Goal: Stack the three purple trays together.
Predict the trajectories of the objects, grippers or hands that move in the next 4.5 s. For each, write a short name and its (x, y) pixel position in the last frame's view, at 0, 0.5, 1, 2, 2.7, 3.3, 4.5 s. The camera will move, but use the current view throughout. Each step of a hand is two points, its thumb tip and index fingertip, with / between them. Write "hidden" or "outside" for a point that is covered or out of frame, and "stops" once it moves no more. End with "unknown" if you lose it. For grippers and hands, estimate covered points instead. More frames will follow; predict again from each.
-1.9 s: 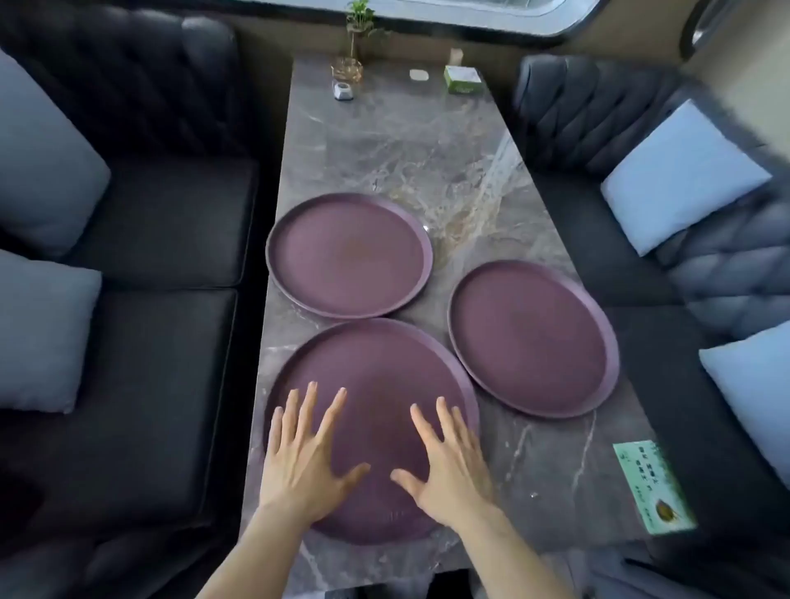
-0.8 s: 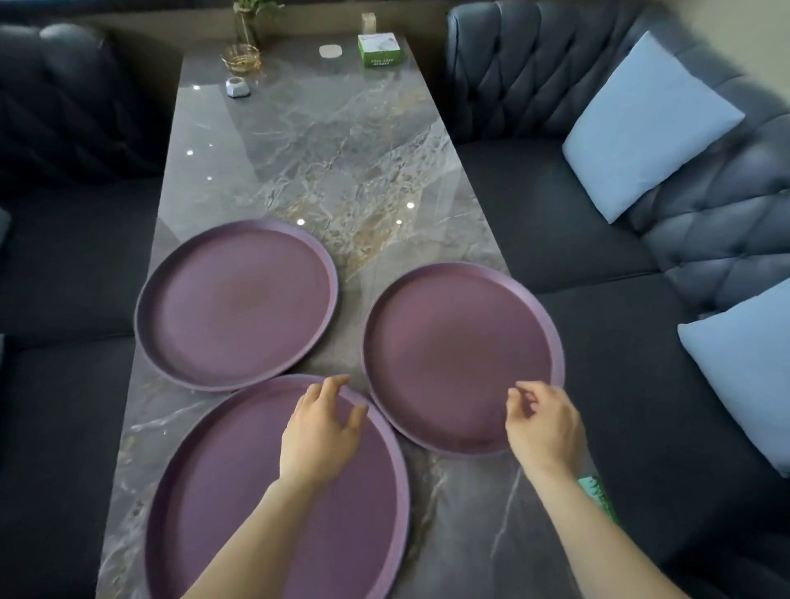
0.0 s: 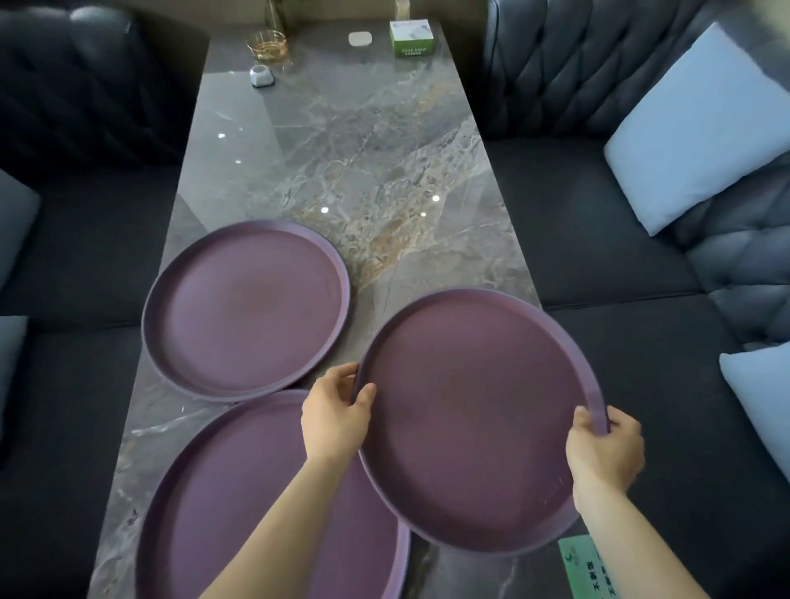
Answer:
round purple tray: (479, 419) (303, 538) (275, 547) (303, 551) (312, 540) (310, 538) hidden
round purple tray: (246, 310) (246, 310) (246, 310) (246, 310) (281, 309) (251, 310) (303, 559)
left hand: (370, 384)/(356, 366) (161, 517)/(154, 501) (129, 540)/(136, 503) (208, 455)/(196, 432) (235, 380)/(233, 386) (163, 371)/(136, 358) (159, 562)/(162, 532)
right hand: (583, 411)/(598, 414) (420, 535)/(424, 527) (396, 551)/(391, 543) (431, 547)/(425, 537) (436, 544)/(434, 536) (426, 520)/(437, 506) (428, 591)/(436, 571)

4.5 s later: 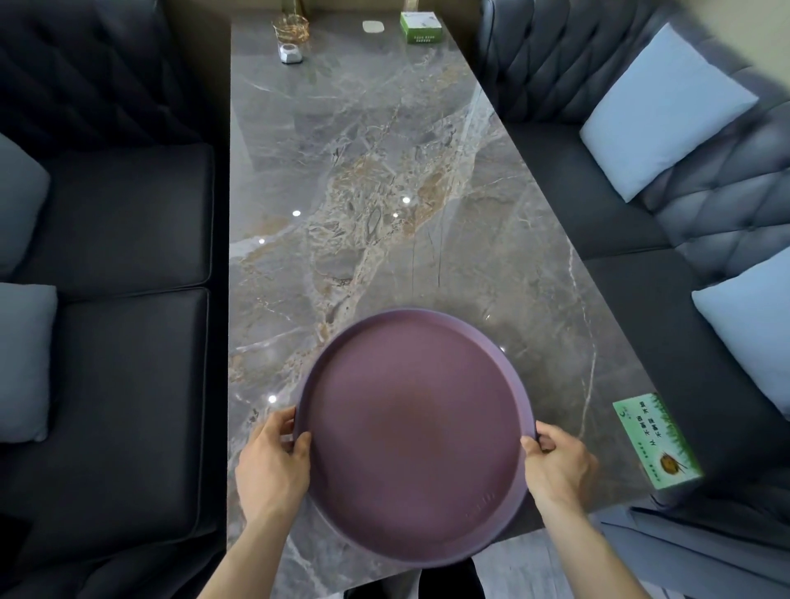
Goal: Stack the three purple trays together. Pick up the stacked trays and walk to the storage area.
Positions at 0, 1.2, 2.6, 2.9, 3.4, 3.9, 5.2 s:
round purple tray: (415, 435) (395, 375) hidden hidden hidden hidden hidden
left hand: (305, 433)/(302, 410) (280, 338)/(257, 346) unknown
right hand: (527, 440)/(530, 427) (494, 345)/(525, 337) unknown

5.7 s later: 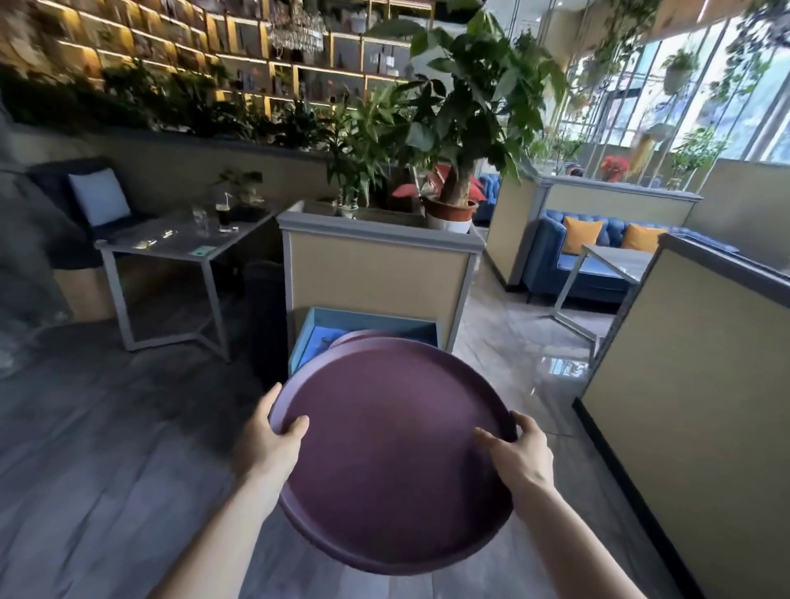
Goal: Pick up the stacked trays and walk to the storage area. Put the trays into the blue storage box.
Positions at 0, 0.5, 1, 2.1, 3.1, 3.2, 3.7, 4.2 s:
round purple tray: (393, 453) (383, 375) (385, 337) (372, 361) stops
left hand: (305, 413)/(278, 383) (325, 349)/(308, 329) (343, 319)/(325, 321) (335, 356)/(325, 356) (337, 352)/(326, 352) (337, 352)/(326, 350) (350, 352)/(341, 335) (370, 367)/(360, 344)
right hand: (473, 429)/(507, 412) (436, 359)/(459, 358) (429, 326)/(441, 329) (414, 353)/(425, 354) (422, 355)/(420, 352) (421, 355)/(420, 352) (411, 358)/(419, 347) (379, 361)/(392, 344)

